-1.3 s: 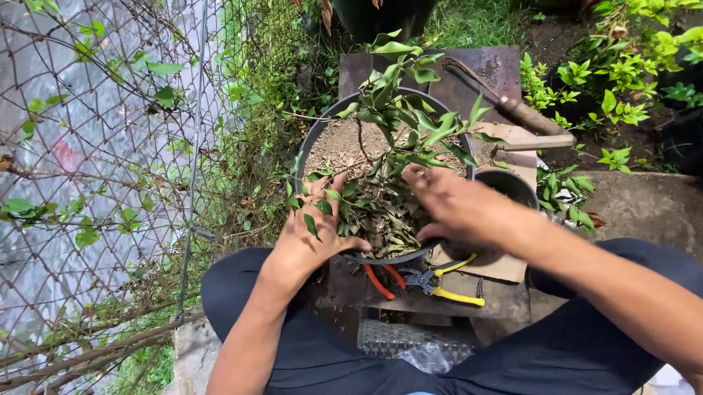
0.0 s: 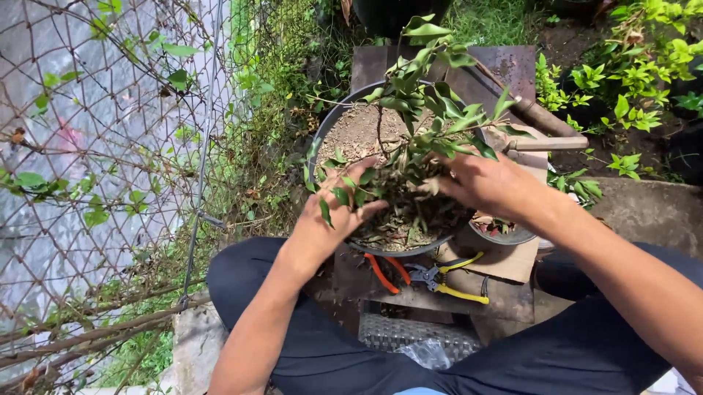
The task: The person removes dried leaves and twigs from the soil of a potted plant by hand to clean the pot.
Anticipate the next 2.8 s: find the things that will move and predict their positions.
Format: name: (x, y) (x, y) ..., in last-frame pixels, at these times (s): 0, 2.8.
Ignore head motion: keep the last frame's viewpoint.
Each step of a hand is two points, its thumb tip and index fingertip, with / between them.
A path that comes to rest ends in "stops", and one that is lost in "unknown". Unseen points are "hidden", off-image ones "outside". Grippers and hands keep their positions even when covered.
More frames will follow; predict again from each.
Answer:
pile of dried leaves and twigs: (404, 200) (390, 214)
left hand: (386, 206)/(371, 155) (389, 238)/(365, 165)
right hand: (437, 186)/(439, 165) (417, 239)/(395, 192)

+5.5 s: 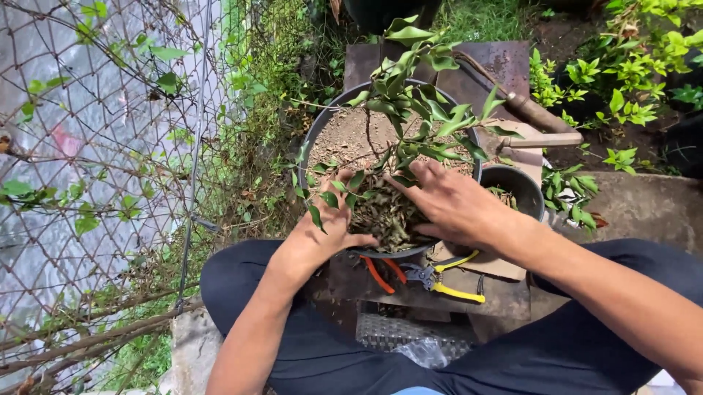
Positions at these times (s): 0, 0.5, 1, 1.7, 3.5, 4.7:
pile of dried leaves and twigs: (384, 213) (392, 198) (385, 211) (374, 212) (389, 203) (394, 210)
left hand: (334, 190)/(346, 167) (374, 215)/(368, 160) (370, 235)/(368, 174) (359, 242)/(349, 181) (389, 226)/(368, 160) (381, 209)/(371, 175)
right hand: (416, 230)/(399, 180) (425, 202)/(418, 176) (421, 215)/(413, 185) (394, 227)/(381, 194) (406, 209)/(416, 179) (417, 195)/(423, 170)

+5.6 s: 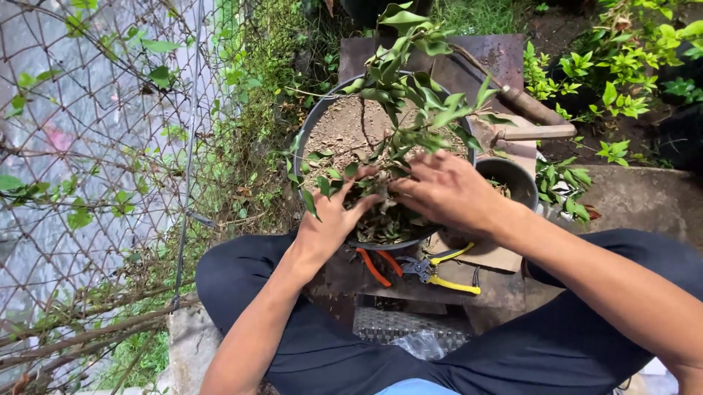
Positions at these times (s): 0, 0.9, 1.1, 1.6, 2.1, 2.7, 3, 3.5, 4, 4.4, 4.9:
pile of dried leaves and twigs: (387, 208) (398, 206) (398, 204) (393, 205) (390, 208) (384, 211) (396, 209) (404, 205) (407, 204) (409, 201) (384, 210)
left hand: (377, 201)/(369, 173) (363, 191)/(355, 167) (388, 206)/(384, 181) (366, 191)/(365, 174) (381, 207)/(380, 182) (367, 191)/(359, 180) (379, 205)/(373, 181) (381, 203)/(378, 172) (375, 198)/(371, 177) (397, 208)/(388, 173) (344, 178)/(349, 153)
right hand: (399, 195)/(399, 183) (425, 177)/(433, 162) (409, 192)/(418, 168) (425, 181)/(425, 177) (404, 194)/(411, 186) (388, 196)/(394, 181) (415, 187)/(416, 180) (424, 169)/(428, 164) (481, 163)/(486, 148) (455, 136)/(473, 161) (432, 174)/(412, 174)

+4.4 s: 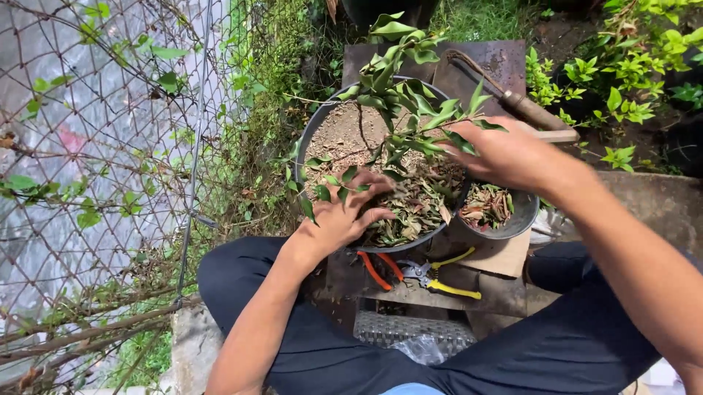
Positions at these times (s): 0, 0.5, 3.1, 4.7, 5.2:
pile of dried leaves and twigs: (406, 204) (382, 213) (383, 198) (386, 204) (392, 205)
left hand: (395, 210)/(386, 176) (343, 181)/(348, 157) (358, 197)/(356, 166) (354, 193)/(358, 173) (357, 196)/(358, 185)
right hand: (451, 140)/(470, 164) (430, 177)/(410, 178) (414, 187)/(412, 163) (414, 183)/(418, 176) (413, 177)/(415, 176)

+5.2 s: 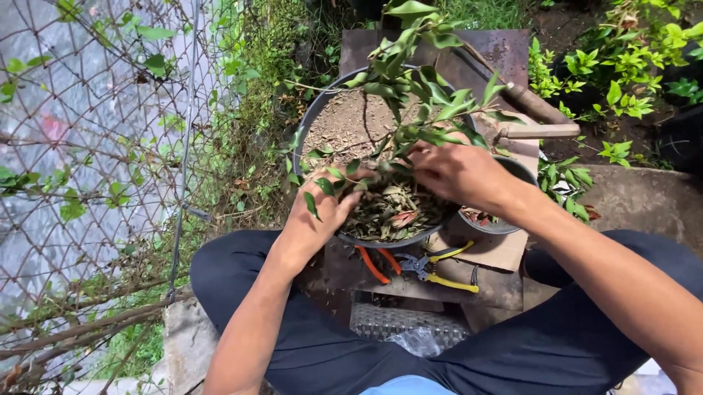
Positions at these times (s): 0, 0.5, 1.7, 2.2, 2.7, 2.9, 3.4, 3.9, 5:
small green leaf: hidden hidden (482, 193) (478, 220) stops
left hand: (357, 192)/(359, 180) (382, 201)/(368, 160) (381, 199)/(373, 173) (362, 237)/(345, 167) (368, 212)/(360, 183) (383, 223)/(363, 156) (374, 234)/(358, 163) (350, 200)/(353, 171) (340, 189)/(348, 149)
right hand: (415, 174)/(417, 173) (411, 194)/(416, 181) (502, 192)/(492, 192) (453, 211)/(444, 165) (415, 180)/(427, 161) (404, 181)/(420, 173) (402, 226)/(409, 183) (417, 193)/(413, 166) (420, 211)/(418, 153)

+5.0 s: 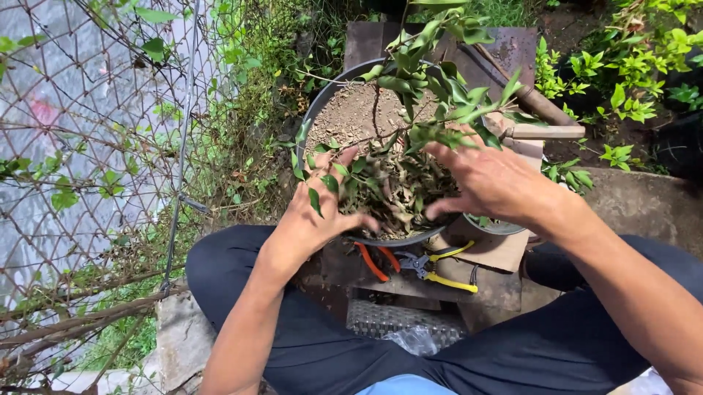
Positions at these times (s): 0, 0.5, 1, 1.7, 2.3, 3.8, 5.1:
pile of dried leaves and twigs: (395, 197) (387, 197) (398, 191) (387, 195) (392, 205) (399, 204) (414, 200)
left hand: (345, 187)/(355, 146) (377, 218)/(368, 156) (370, 194)/(363, 162) (365, 214)/(363, 164) (378, 211)/(374, 165) (364, 194)/(364, 170) (392, 216)/(388, 171)
right hand: (426, 210)/(425, 151) (405, 210)/(411, 171) (427, 182)/(421, 158) (419, 197)/(412, 165) (408, 198)/(404, 177) (427, 177)/(427, 172) (460, 172)/(470, 162)

